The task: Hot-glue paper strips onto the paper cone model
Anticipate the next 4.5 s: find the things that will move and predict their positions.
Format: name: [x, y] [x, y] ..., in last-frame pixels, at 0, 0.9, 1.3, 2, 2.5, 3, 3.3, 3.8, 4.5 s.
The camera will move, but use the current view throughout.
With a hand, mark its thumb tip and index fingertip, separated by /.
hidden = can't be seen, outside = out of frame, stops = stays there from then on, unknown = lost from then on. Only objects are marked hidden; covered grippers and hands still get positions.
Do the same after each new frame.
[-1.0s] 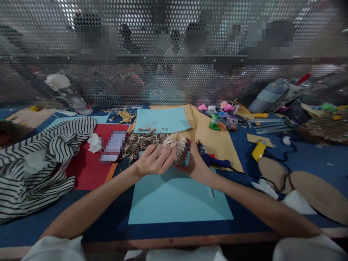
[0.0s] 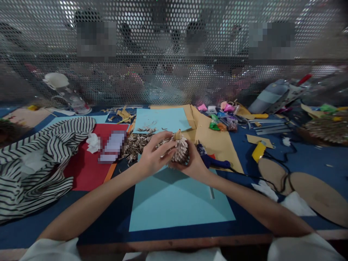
spiky paper cone model: [178, 150] [178, 151] [178, 151] [179, 151] [179, 152] [179, 152] [179, 152] [178, 152] [185, 140]
left hand: [173, 150]/[178, 145] [172, 151]/[179, 147] [172, 151]/[179, 148] [175, 152]/[178, 145] [173, 151]/[177, 148] [172, 151]/[178, 148] [172, 151]/[177, 148] [172, 151]/[177, 148] [166, 146]/[170, 142]
right hand: [173, 163]/[180, 140] [173, 164]/[179, 141] [172, 164]/[179, 141] [173, 164]/[180, 140] [173, 165]/[180, 141] [173, 165]/[180, 141] [173, 165]/[180, 142] [173, 165]/[180, 141] [179, 152]/[191, 130]

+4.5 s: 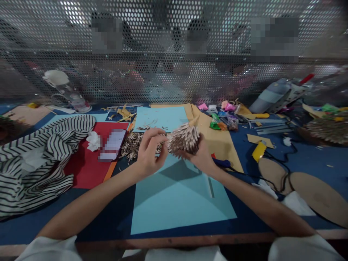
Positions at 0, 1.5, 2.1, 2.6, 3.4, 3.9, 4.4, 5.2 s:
spiky paper cone model: [185, 139] [201, 122] [199, 124] [194, 129] [209, 119] [199, 125] stops
left hand: [166, 145]/[170, 141] [177, 187]/[182, 168] [162, 152]/[163, 154] [174, 144]/[172, 145] [159, 136]/[160, 135] [186, 148]/[184, 131] [177, 141]/[176, 150] [167, 130]/[168, 140]
right hand: [179, 151]/[191, 129] [201, 131]/[202, 116] [200, 133]/[202, 116] [197, 137]/[197, 125] [210, 123]/[211, 114] [208, 130]/[202, 126] [205, 131]/[200, 126] [207, 129]/[201, 126]

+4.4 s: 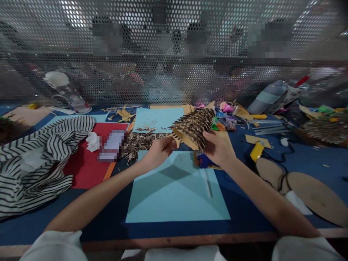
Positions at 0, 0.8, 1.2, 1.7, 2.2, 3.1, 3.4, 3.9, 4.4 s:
spiky paper cone model: [195, 126] [197, 125] [199, 123] [196, 126] [193, 129] [210, 120] [200, 125] [196, 128] [193, 130]
left hand: [175, 141]/[175, 150] [166, 131]/[167, 140] [152, 124]/[154, 131] [175, 140]/[178, 138] [181, 144]/[177, 152] [145, 119]/[144, 129] [158, 123]/[152, 132] [181, 155]/[176, 162] [197, 235]/[189, 230]
right hand: [202, 131]/[198, 126] [204, 129]/[199, 127] [207, 127]/[205, 124] [198, 135]/[199, 124] [193, 139]/[197, 122] [209, 123]/[208, 117] [202, 131]/[200, 123] [194, 139]/[200, 122] [189, 139]/[199, 124]

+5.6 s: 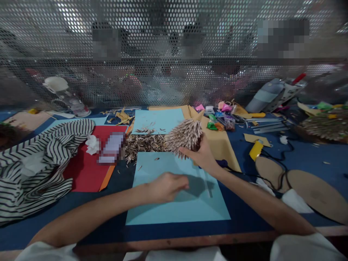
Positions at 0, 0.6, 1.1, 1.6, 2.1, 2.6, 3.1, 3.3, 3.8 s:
spiky paper cone model: [185, 136] [175, 145] [174, 148] stops
left hand: [186, 186]/[184, 192] [179, 164]/[179, 170] [179, 163]/[175, 164] [183, 177]/[186, 179] [179, 180]/[185, 179] [176, 183]/[184, 179] [175, 172]/[180, 173] [174, 173]/[180, 172] [170, 171]/[178, 169]
right hand: [181, 147]/[192, 130] [174, 158]/[180, 133] [187, 153]/[194, 125] [175, 187]/[172, 175] [180, 171]/[176, 165] [180, 172]/[180, 166] [180, 171]/[177, 173] [179, 174]/[175, 176] [183, 170]/[177, 169]

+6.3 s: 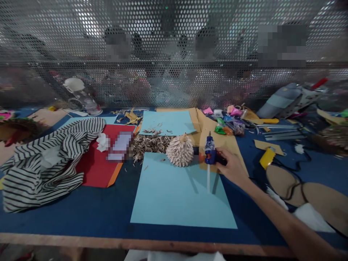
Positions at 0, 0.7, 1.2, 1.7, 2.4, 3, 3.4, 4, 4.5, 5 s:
blue hot glue gun: [211, 154] [216, 152] [215, 155] [217, 156] [218, 157] [224, 159] [221, 166] [213, 173] [212, 174] [211, 175]
small paper strip: hidden hidden hidden hidden [159, 140] [168, 147] [171, 149] [177, 159] [177, 160] [178, 162]
right hand: [216, 161]/[213, 151] [213, 162]/[214, 152] [209, 161]/[211, 159] [210, 159]/[210, 159] [210, 160]/[210, 160] [215, 164]/[212, 164] [212, 170]/[210, 175] [202, 175]/[211, 187] [200, 177]/[209, 186] [200, 177]/[202, 172]

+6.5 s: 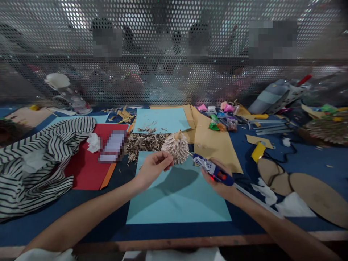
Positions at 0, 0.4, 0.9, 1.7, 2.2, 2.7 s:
blue hot glue gun: [212, 170] [211, 155] [210, 156] [213, 158] stops
large light blue paper sheet: [178, 186] [178, 186] [178, 186] [178, 186] [180, 194] [182, 198]
small paper strip: [173, 160] [168, 147] hidden hidden hidden hidden
left hand: [174, 156]/[172, 163] [167, 151]/[167, 151] [168, 150]/[173, 148] [171, 148]/[176, 146] [172, 148]/[179, 147] [174, 148]/[180, 146]
right hand: [202, 169]/[205, 167] [214, 161]/[211, 153] [217, 162]/[213, 154] [177, 161]/[183, 137] stops

